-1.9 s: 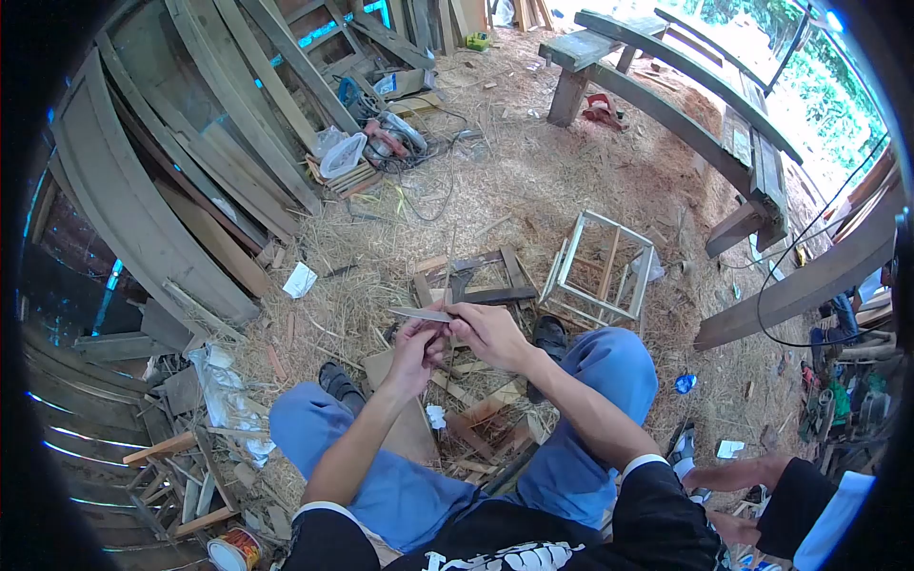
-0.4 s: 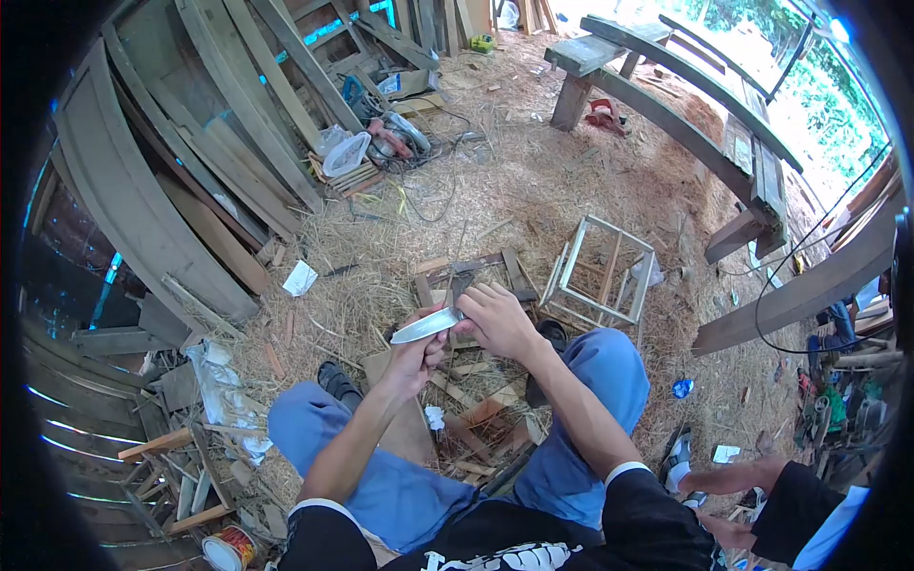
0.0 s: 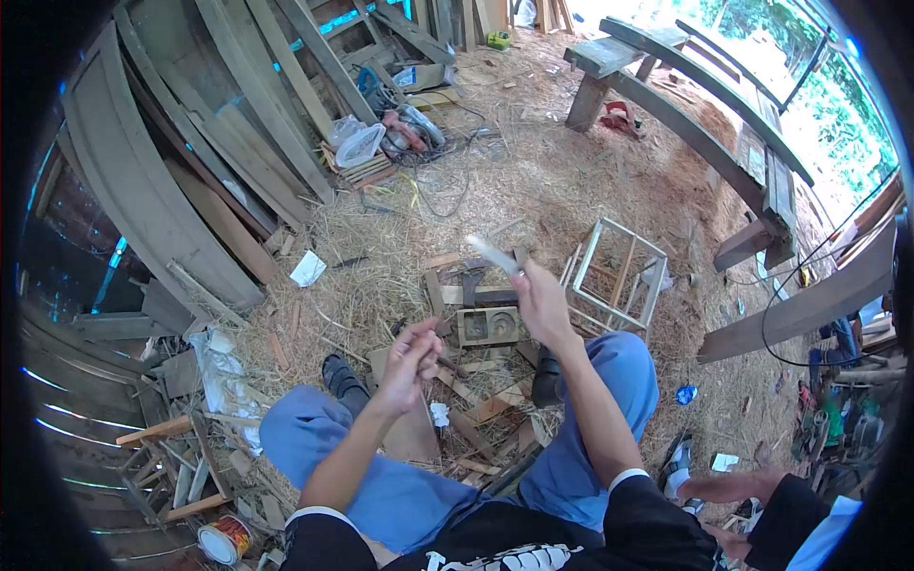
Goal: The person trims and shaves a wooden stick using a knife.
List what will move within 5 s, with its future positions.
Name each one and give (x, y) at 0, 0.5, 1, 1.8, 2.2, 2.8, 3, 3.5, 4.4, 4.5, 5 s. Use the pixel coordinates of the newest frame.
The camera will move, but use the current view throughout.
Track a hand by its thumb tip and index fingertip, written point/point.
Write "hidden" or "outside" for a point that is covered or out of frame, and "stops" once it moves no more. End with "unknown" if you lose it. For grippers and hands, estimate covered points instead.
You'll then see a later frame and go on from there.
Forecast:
knife with a dark handle: (508, 266) (436, 329) (457, 339) (447, 335) (452, 335) (458, 341) (455, 337) (553, 238) (490, 321) (505, 322) (636, 335)
thin wooden stick: (444, 318) (441, 315) (462, 313) (445, 316) (453, 313) (461, 313) (458, 310) (475, 338) (473, 304) (495, 299) (634, 317)
left hand: (429, 337)/(434, 320) (430, 336)/(435, 316) (449, 340)/(457, 325) (438, 337)/(442, 314) (446, 337)/(447, 314) (446, 331)/(454, 322) (443, 329)/(451, 320) (461, 362)/(470, 343) (468, 326)/(473, 310) (489, 328)/(490, 302) (621, 336)/(627, 310)
right hand: (516, 275)/(523, 277) (449, 340)/(456, 327) (466, 347)/(471, 330) (457, 341)/(464, 333) (462, 342)/(470, 333) (466, 348)/(471, 329) (465, 344)/(470, 325) (562, 253)/(566, 255) (505, 328)/(514, 319) (517, 331)/(528, 322) (642, 348)/(650, 336)

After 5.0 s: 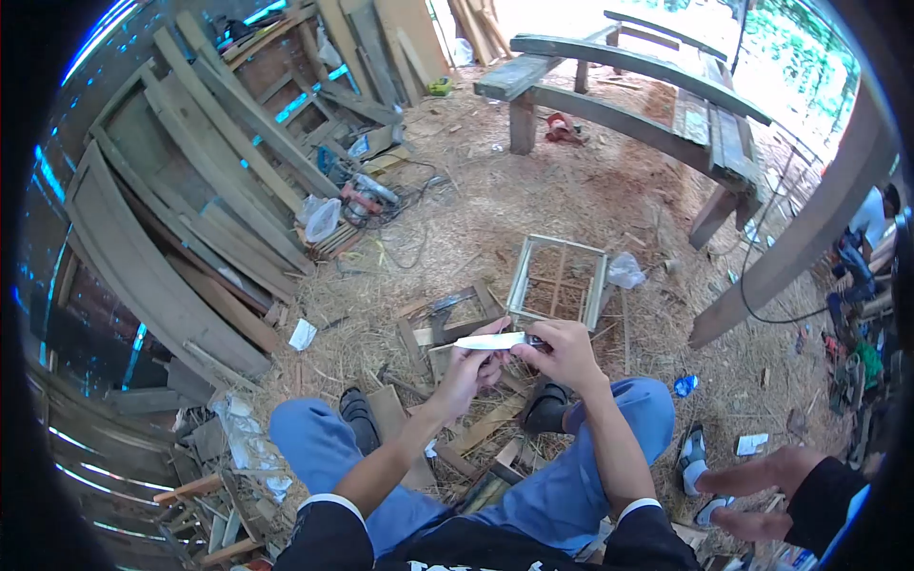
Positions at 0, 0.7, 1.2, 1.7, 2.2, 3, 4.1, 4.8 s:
knife with a dark handle: (510, 340) (574, 357) (572, 345) (611, 314) (633, 327) (601, 339) (711, 296) (615, 337)
thin wooden stick: (508, 323) (572, 331) (579, 325) (624, 302) (635, 308) (618, 326) (615, 367) (623, 328)
left hand: (494, 343)/(503, 318) (551, 350)/(570, 327) (562, 341)/(576, 321) (608, 308)/(620, 297) (621, 324)/(632, 309) (598, 333)/(608, 328) (602, 377)/(615, 371) (607, 340)/(617, 330)
right hand: (516, 351)/(530, 338) (580, 371)/(591, 363) (577, 357)/(590, 349) (613, 328)/(629, 318) (633, 340)/(653, 333) (607, 353)/(616, 340) (708, 308)/(713, 327) (618, 350)/(633, 348)

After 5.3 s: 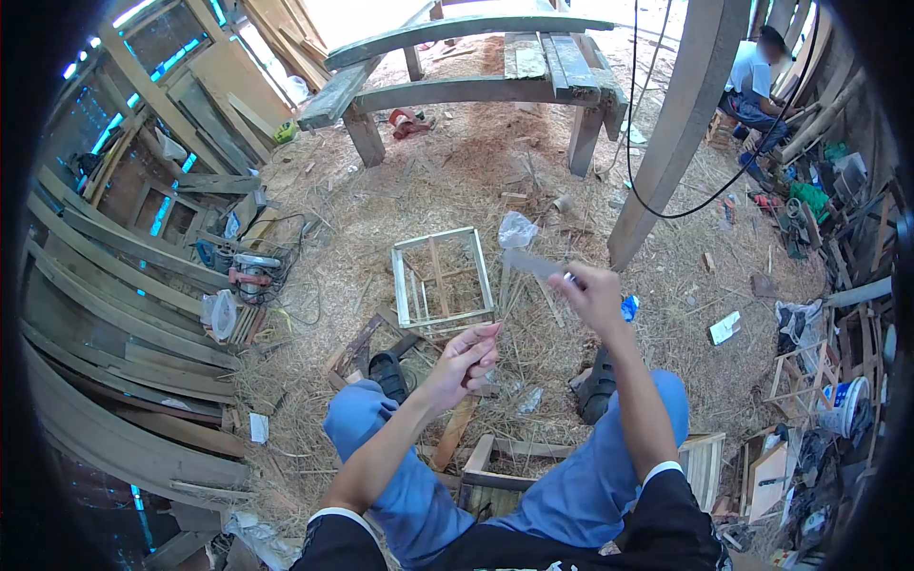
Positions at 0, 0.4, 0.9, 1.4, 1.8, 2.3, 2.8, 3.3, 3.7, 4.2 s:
knife with a dark handle: (547, 270) (503, 311) (485, 331) (495, 324) (506, 317) (571, 239) (519, 279) (484, 316) (532, 272) (521, 283)
thin wooden stick: (500, 320) (491, 317) (497, 308) (496, 303) (492, 302) (504, 336) (469, 303) (488, 297) (497, 305) (493, 304)
left hand: (488, 341)/(500, 326) (483, 329)/(491, 308) (482, 334)/(490, 310) (487, 329)/(498, 306) (484, 333)/(493, 307) (487, 353)/(502, 333) (459, 327)/(467, 305) (476, 323)/(481, 300) (485, 331)/(495, 312) (483, 325)/(492, 309)
right hand: (550, 281)/(570, 285) (509, 323)/(530, 314) (493, 342)/(509, 325) (501, 338)/(523, 318) (510, 331)/(536, 312) (572, 250)/(591, 263) (525, 297)/(543, 286) (500, 326)/(502, 310) (543, 284)/(547, 276) (533, 294)/(537, 287)

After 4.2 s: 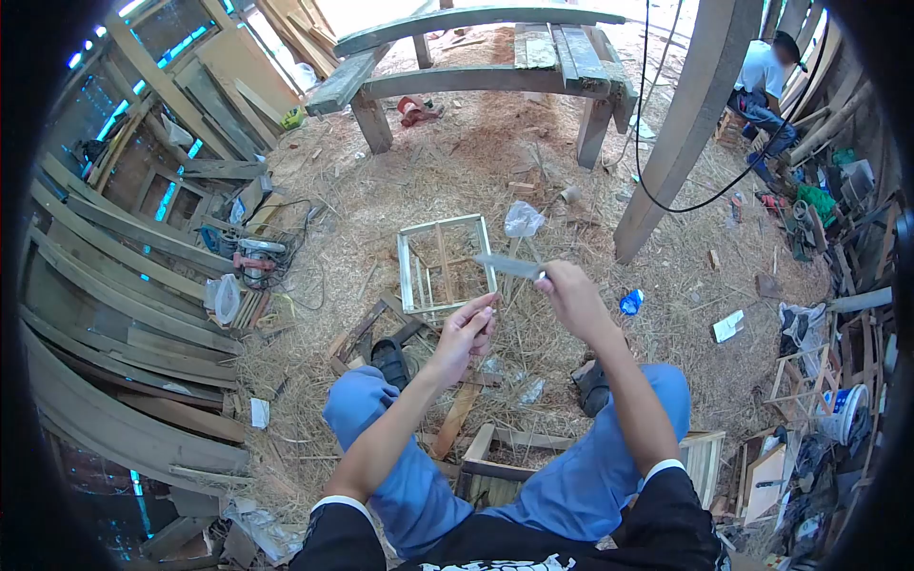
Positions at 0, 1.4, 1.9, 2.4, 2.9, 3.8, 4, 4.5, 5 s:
knife with a dark handle: (527, 270) (599, 215) (490, 304) (508, 310) (567, 259) (516, 299) (563, 247) (487, 307) (566, 246)
thin wooden stick: (498, 290) (503, 311) (499, 292) (507, 297) (488, 292) (495, 294) (504, 303) (489, 304) (495, 300)
left hand: (488, 311)/(497, 296) (492, 332)/(501, 314) (487, 317)/(494, 310) (499, 325)/(507, 321) (483, 312)/(489, 294) (486, 321)/(496, 297) (488, 329)/(500, 307) (478, 327)/(488, 310) (482, 322)/(492, 306)
right hand: (539, 281)/(543, 275) (606, 233)/(610, 235) (509, 313)/(514, 300) (523, 315)/(529, 302) (582, 270)/(588, 267) (532, 307)/(536, 289) (571, 257)/(577, 247) (510, 306)/(514, 299) (577, 262)/(586, 257)

